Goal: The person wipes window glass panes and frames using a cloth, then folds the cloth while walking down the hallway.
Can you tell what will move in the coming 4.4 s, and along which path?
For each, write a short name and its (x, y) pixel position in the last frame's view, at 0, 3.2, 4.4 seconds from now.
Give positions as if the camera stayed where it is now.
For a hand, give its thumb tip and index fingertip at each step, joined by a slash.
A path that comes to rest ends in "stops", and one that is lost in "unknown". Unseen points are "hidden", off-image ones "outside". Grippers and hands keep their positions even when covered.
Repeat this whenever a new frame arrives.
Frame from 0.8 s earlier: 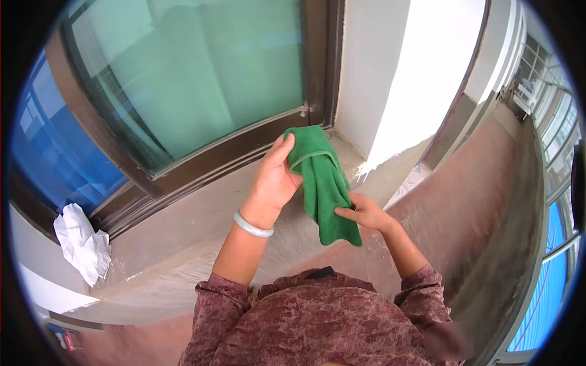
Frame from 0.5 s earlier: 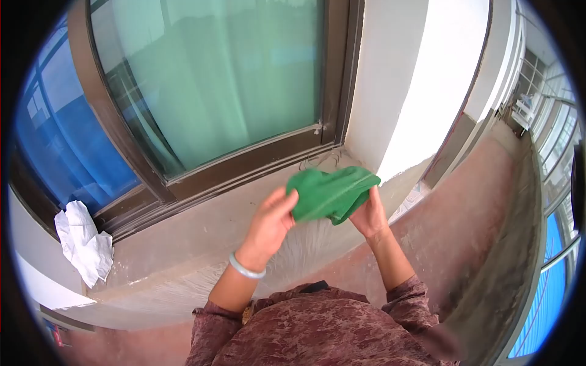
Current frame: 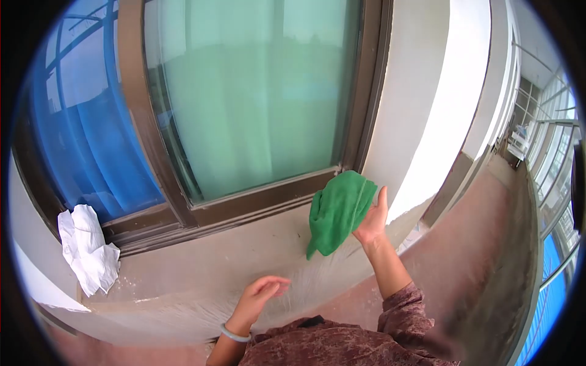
green cloth: (340, 210) hidden outside

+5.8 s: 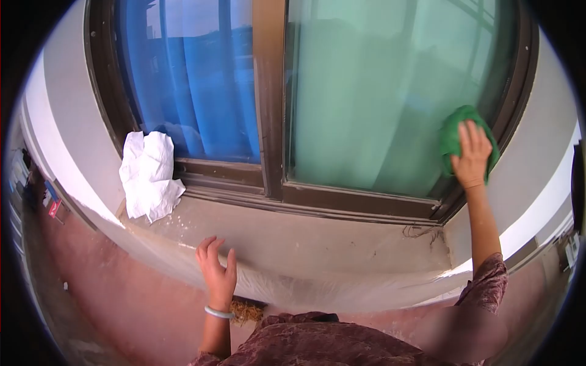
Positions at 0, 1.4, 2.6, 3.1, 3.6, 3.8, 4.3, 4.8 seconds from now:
green cloth: (467, 140) (458, 174) (366, 68) (374, 185) (362, 189) (312, 181) (386, 193) (399, 213)
left hand: (232, 252)/(223, 241) (283, 151)/(253, 130) (281, 156)/(253, 134) (191, 229)/(183, 220) (176, 308)/(172, 305) (214, 292)/(209, 287) (229, 268)/(225, 261) (254, 235)/(253, 224)
right hand: (449, 154)/(451, 126) (448, 183)/(457, 159) (346, 76)/(336, 44) (370, 200)/(353, 191) (359, 196)/(341, 186) (307, 191)/(290, 181) (386, 201)/(370, 191) (415, 199)/(411, 188)

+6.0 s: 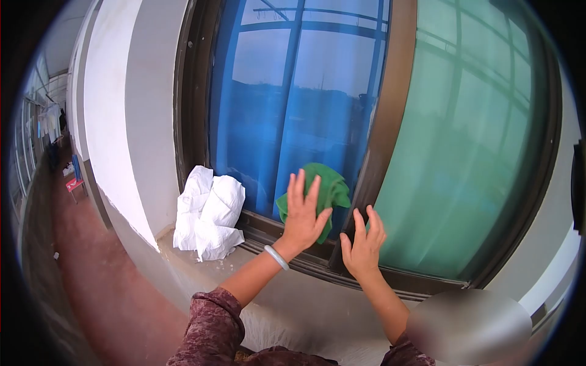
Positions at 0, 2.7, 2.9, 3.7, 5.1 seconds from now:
green cloth: (315, 197) hidden hidden (324, 167) (303, 213)

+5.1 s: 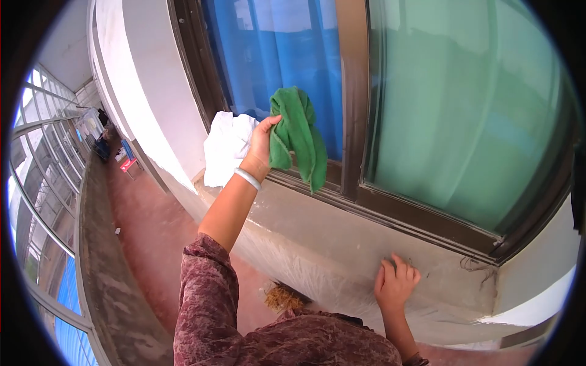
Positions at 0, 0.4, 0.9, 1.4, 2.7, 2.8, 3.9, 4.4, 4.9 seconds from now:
green cloth: (297, 135) (320, 122) (298, 158) (371, 192) (356, 17) (369, 44) outside (366, 101) (370, 213)
left hand: (279, 116)/(292, 114) (326, 132)/(314, 105) (299, 164)/(295, 140) (355, 203)/(372, 191) (349, 16)/outside (356, 63)/(366, 32) outside (347, 107)/(373, 89) (362, 210)/(380, 199)

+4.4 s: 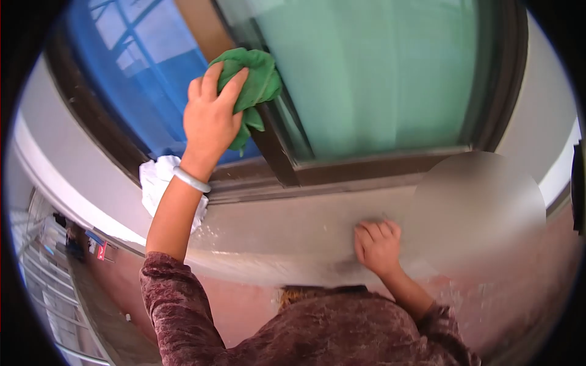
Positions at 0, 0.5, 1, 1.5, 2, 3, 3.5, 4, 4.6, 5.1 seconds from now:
green cloth: (247, 87) (314, 192) (399, 195) (493, 140) hidden outside outside (440, 142) (360, 166) (463, 159)
left hand: (233, 103)/(246, 71) (304, 193)/(317, 174) (384, 209)/(390, 175) (288, 241)/(285, 227) (285, 228)/(281, 219) unknown
right hand: (360, 237)/(360, 230) (360, 238)/(362, 227) (386, 196)/(391, 176) (480, 140)/(495, 140) unknown

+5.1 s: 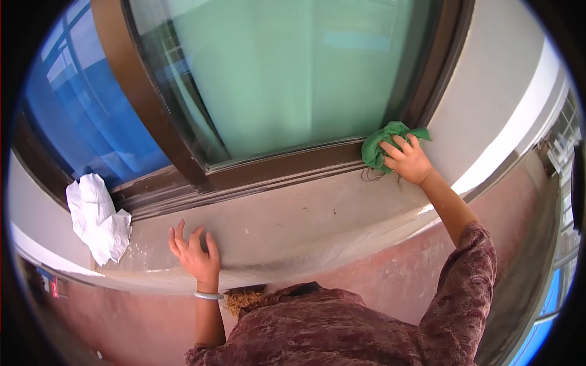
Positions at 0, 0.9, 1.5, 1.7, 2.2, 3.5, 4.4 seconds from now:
green cloth: (389, 146) (237, 175) (381, 143) (414, 90) outside (244, 136) (177, 365)
left hand: (204, 236)/(200, 229) (204, 236)/(197, 228) (203, 239)/(196, 232) (203, 241)/(196, 234) (205, 238)/(194, 231) (210, 282)/(203, 277) outside
right hand: (389, 161)/(385, 158) (237, 199)/(235, 192) (378, 155)/(371, 149) (425, 104)/(422, 84) unknown

